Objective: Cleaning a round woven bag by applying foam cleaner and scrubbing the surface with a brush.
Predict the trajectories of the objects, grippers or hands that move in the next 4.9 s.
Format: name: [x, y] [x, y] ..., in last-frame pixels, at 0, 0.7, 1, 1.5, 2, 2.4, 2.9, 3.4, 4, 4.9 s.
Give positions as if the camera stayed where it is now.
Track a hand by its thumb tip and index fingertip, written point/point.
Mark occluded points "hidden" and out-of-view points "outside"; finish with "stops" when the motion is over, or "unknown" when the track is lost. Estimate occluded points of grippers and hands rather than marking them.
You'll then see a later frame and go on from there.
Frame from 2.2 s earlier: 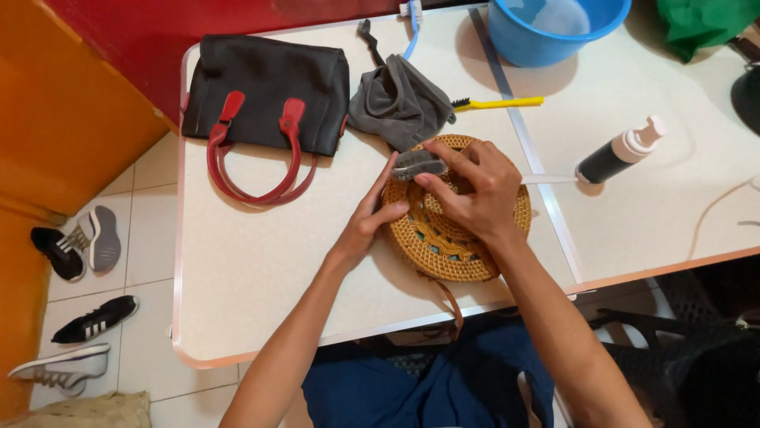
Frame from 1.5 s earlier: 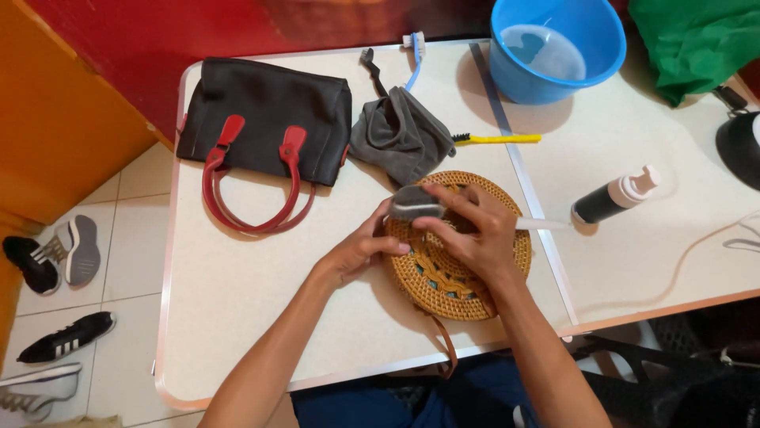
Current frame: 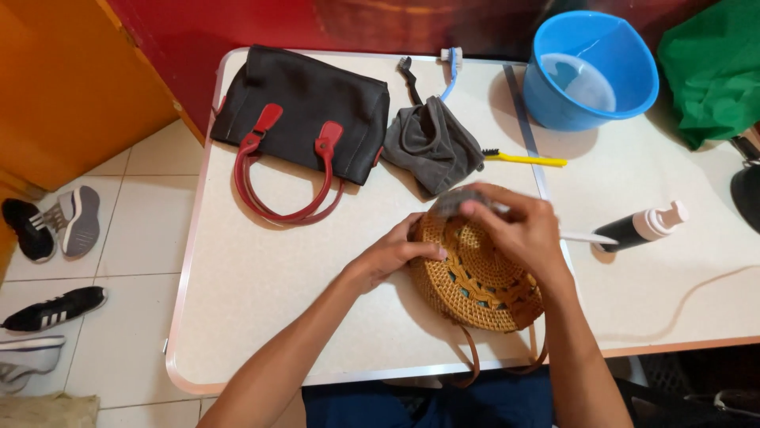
white long-handled scrub brush with grey head: [525, 225] [540, 223] [540, 233] [534, 230] [537, 230] [550, 219] [549, 215] [554, 219] [564, 209] [592, 207]
right hand: [459, 205]/[466, 187] [497, 174]/[500, 174] [492, 187]/[475, 171] [486, 204]/[462, 195] [487, 202]/[469, 204] [498, 184]/[481, 183] [494, 189]/[474, 182] [503, 192]/[478, 177] [508, 172]/[491, 159] [527, 160]/[521, 140]

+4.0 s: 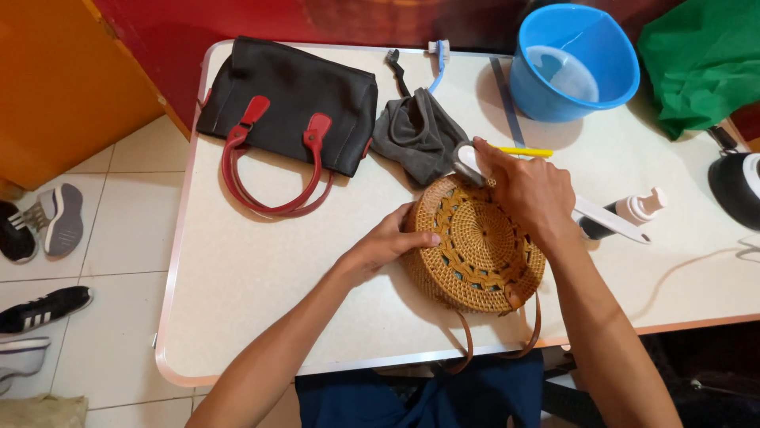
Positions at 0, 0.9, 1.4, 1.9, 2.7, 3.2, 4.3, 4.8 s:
white long-handled scrub brush with grey head: [552, 197] [579, 195] [530, 221] [522, 212] [536, 198] [534, 203] [529, 210] [529, 213]
right hand: [498, 162]/[481, 150] [517, 150]/[511, 131] [454, 204]/[449, 188] [444, 198]/[442, 182] [459, 181]/[458, 166] [456, 182]/[456, 168] [451, 187]/[453, 171] [456, 191]/[453, 167]

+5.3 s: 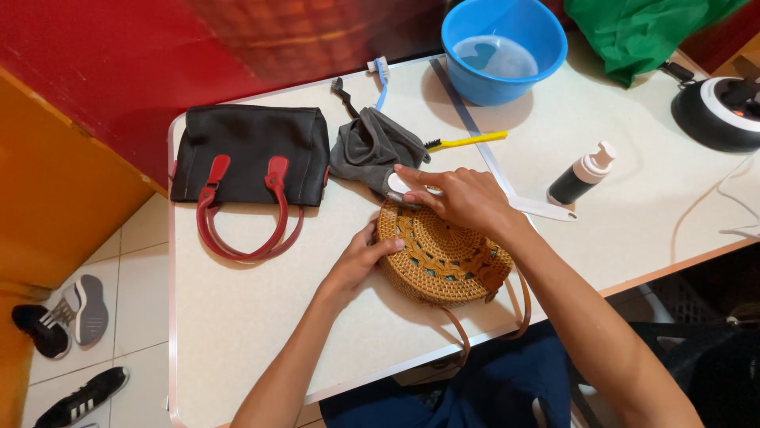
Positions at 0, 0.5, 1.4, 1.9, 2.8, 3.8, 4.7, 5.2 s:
white long-handled scrub brush with grey head: [482, 200] [481, 199] [481, 200] [469, 208] [497, 177] [486, 185] [486, 190] [492, 187]
right hand: [405, 193]/[405, 174] [404, 194]/[407, 177] [405, 196]/[404, 173] [390, 213]/[389, 196] [413, 175]/[423, 166] [404, 194]/[406, 180] [403, 193]/[400, 174] [406, 184]/[411, 165]

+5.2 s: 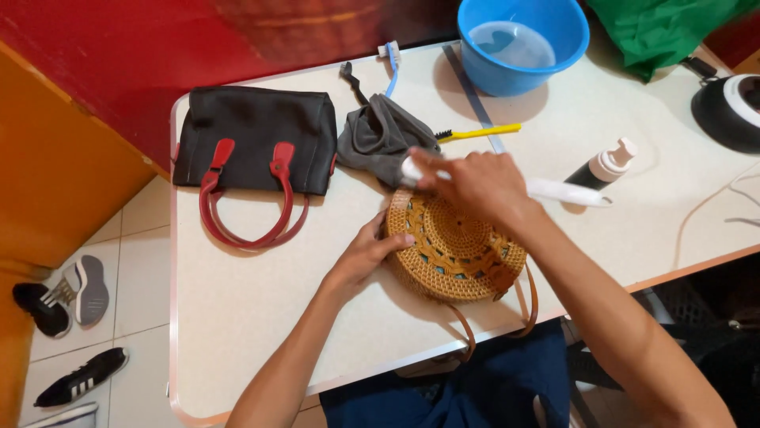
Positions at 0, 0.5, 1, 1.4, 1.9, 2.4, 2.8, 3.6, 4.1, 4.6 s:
white long-handled scrub brush with grey head: [506, 183] [511, 181] [509, 182] [488, 189] [490, 189] [495, 190] [504, 193] [496, 196] [500, 181] [497, 198]
right hand: [416, 176]/[422, 157] [427, 172]/[426, 148] [431, 168]/[434, 148] [406, 187]/[409, 169] [413, 189]/[412, 164] [421, 182]/[414, 149] [424, 184]/[421, 150] [422, 174]/[425, 142] [430, 172]/[446, 173] [431, 187]/[427, 180]

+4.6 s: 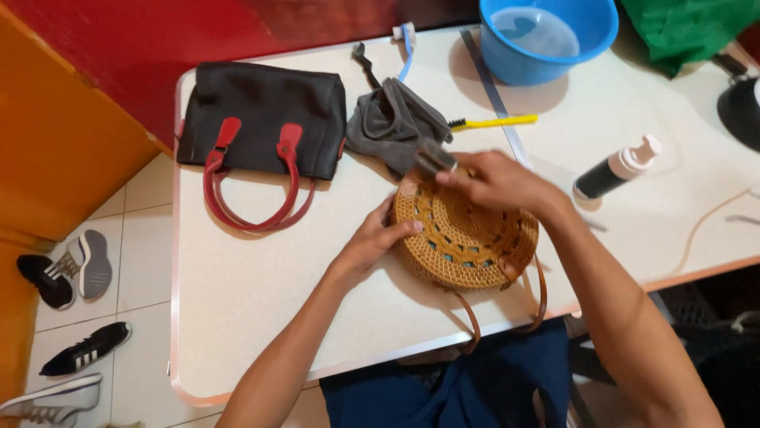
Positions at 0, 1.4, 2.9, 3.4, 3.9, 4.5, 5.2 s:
white long-handled scrub brush with grey head: [511, 191] [504, 183] [517, 172] [514, 182] [516, 192] [521, 190] [515, 193]
left hand: [436, 222]/[417, 188] [433, 225]/[414, 195] [435, 222]/[416, 189] [437, 217]/[417, 188] [436, 217]/[412, 174] stops
right hand: [443, 177]/[437, 169] [432, 179]/[436, 174] [462, 157]/[461, 164] [456, 164]/[456, 183] [462, 162]/[440, 127] [469, 160]/[447, 129] [468, 170]/[440, 138]

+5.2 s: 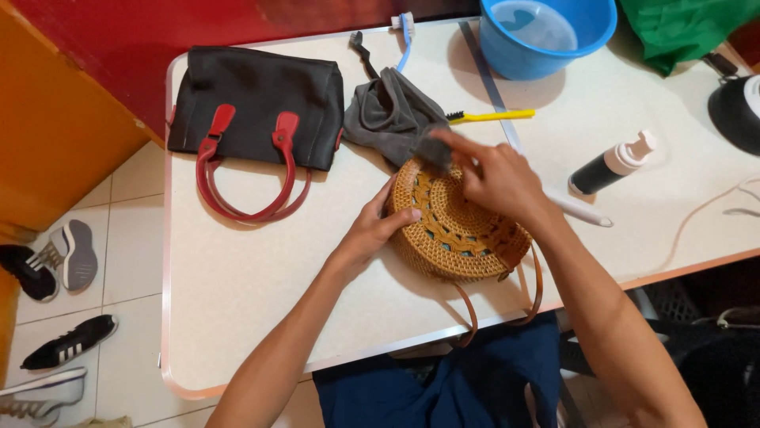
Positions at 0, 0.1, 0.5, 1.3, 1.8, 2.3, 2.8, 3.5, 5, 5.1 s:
white long-handled scrub brush with grey head: [514, 187] [515, 188] [502, 189] [488, 199] [508, 195] [513, 176] [496, 191] [491, 196] [519, 178] [499, 203]
right hand: [468, 163]/[440, 130] [466, 168]/[435, 136] [451, 175]/[415, 147] [432, 181]/[405, 159] [447, 175]/[417, 150] [449, 157]/[419, 133] [440, 159]/[426, 126] [443, 157]/[431, 126] [455, 143]/[437, 124] [440, 170]/[420, 149]

